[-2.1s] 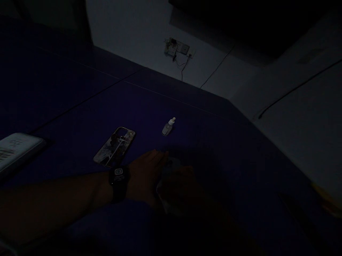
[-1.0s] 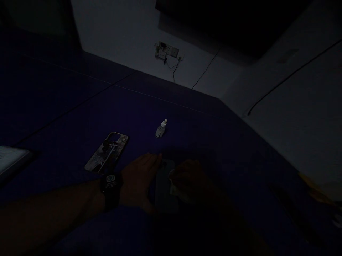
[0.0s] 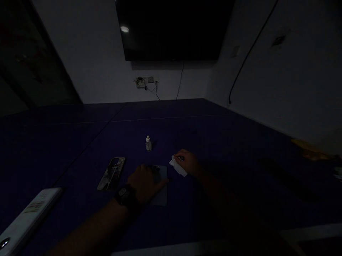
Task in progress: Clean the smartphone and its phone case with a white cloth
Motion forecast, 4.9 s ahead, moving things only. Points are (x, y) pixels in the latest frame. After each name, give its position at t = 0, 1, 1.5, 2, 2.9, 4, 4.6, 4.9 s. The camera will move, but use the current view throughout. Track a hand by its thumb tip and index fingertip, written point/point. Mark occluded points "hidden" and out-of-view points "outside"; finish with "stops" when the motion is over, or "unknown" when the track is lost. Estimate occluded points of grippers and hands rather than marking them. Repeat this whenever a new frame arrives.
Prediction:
smartphone: (159, 186) (153, 182) (154, 170) (172, 161) (159, 159) (161, 169) (165, 169) (169, 157)
patterned phone case: (112, 174) (112, 174) (112, 174) (116, 167) (151, 167) (160, 169) (165, 169) (169, 158)
white cloth: (178, 166) (186, 161) (190, 162) stops
left hand: (170, 180)/(154, 175) (145, 166)/(162, 173) (153, 157)/(152, 155) (124, 172)/(116, 165) (148, 159)/(149, 149) (155, 159)/(153, 151) (165, 170)/(162, 155) (162, 164)/(162, 161)
right hand: (174, 158)/(172, 159) (181, 152)/(179, 150) (152, 175)/(151, 171) (166, 162)/(167, 161) (160, 170)/(166, 153) (166, 152)/(163, 151) (176, 152)/(171, 158) unknown

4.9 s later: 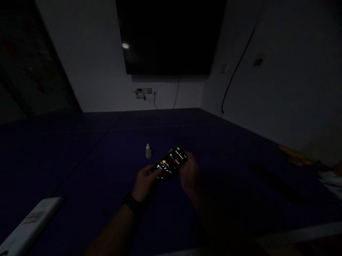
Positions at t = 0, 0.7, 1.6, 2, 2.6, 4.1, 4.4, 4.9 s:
smartphone: (169, 164) (159, 179) (159, 174) (167, 168) (155, 172) (157, 188) (156, 190) (157, 191)
patterned phone case: (169, 164) (159, 179) (159, 174) (167, 168) (155, 172) (157, 188) (156, 190) (157, 191)
left hand: (162, 171)/(162, 168) (157, 165)/(155, 158) (156, 165)/(158, 163) (154, 164)/(168, 171) (142, 157)/(149, 164) (151, 172)/(151, 172) stops

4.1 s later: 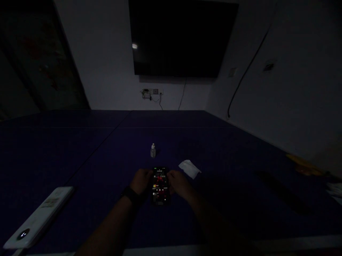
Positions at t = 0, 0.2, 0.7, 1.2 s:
white cloth: (190, 169) (190, 169) (188, 168) (181, 164)
left hand: (155, 170)/(155, 170) (155, 173)/(154, 170) (156, 172)/(154, 169) (147, 162)/(144, 158)
right hand: (163, 174)/(165, 180) (164, 176)/(165, 181) (190, 159)/(191, 160) (179, 159)/(179, 159)

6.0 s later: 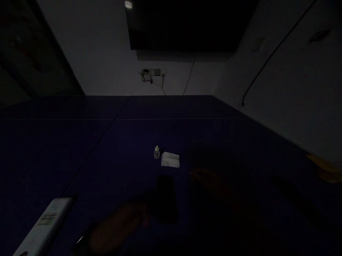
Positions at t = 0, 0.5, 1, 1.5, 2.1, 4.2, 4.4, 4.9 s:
smartphone: (167, 198) (167, 198) (167, 198) (167, 198) (167, 198) (160, 193) (161, 193) (163, 190)
patterned phone case: (167, 198) (167, 198) (167, 198) (167, 198) (167, 198) (160, 193) (161, 193) (163, 190)
left hand: (146, 184)/(144, 178) (149, 155)/(148, 155) (149, 155)/(150, 157) (150, 157)/(149, 156) (150, 158)/(149, 155) unknown
right hand: (195, 173)/(194, 169) (175, 161)/(172, 157) (173, 162)/(169, 158) (173, 161)/(168, 156) (174, 160)/(169, 155) (170, 198)/(166, 185) (173, 193)/(168, 190) (176, 184)/(166, 178)

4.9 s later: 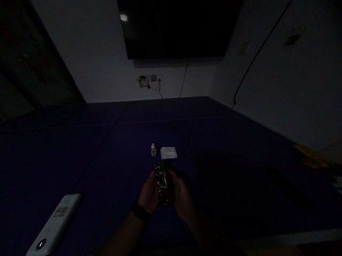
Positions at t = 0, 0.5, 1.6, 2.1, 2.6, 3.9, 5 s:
smartphone: (163, 183) (165, 185) (167, 187) (166, 180) (166, 180) (165, 189) (174, 188)
patterned phone case: (163, 183) (165, 185) (167, 187) (166, 180) (166, 180) (165, 189) (174, 188)
left hand: (157, 170)/(163, 174) (158, 172)/(162, 172) (157, 172)/(163, 172) (155, 172)/(161, 169) (162, 175)/(166, 176) (164, 188)/(164, 194) (162, 188)/(167, 189)

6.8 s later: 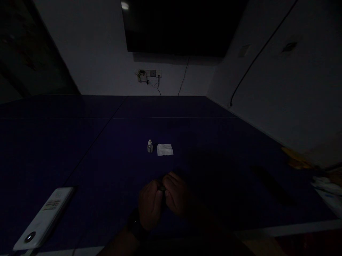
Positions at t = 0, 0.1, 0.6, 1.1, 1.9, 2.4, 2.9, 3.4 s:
smartphone: (162, 190) (161, 191) (162, 194) (161, 197) (157, 201) (155, 202) (151, 205) (154, 189)
patterned phone case: (162, 190) (161, 191) (162, 194) (161, 197) (157, 201) (155, 202) (151, 205) (154, 189)
left hand: (160, 190)/(164, 195) (159, 191)/(164, 195) (159, 195)/(164, 197) (158, 196)/(164, 197) (151, 204)/(160, 205) (149, 202)/(158, 203) (143, 203)/(155, 198) (148, 186)/(153, 174)
right hand: (165, 190)/(163, 196) (165, 191)/(162, 197) (164, 194)/(162, 198) (163, 197)/(161, 202) (156, 199)/(163, 201) (154, 200)/(164, 200) (147, 200)/(162, 199) (151, 193)/(152, 179)

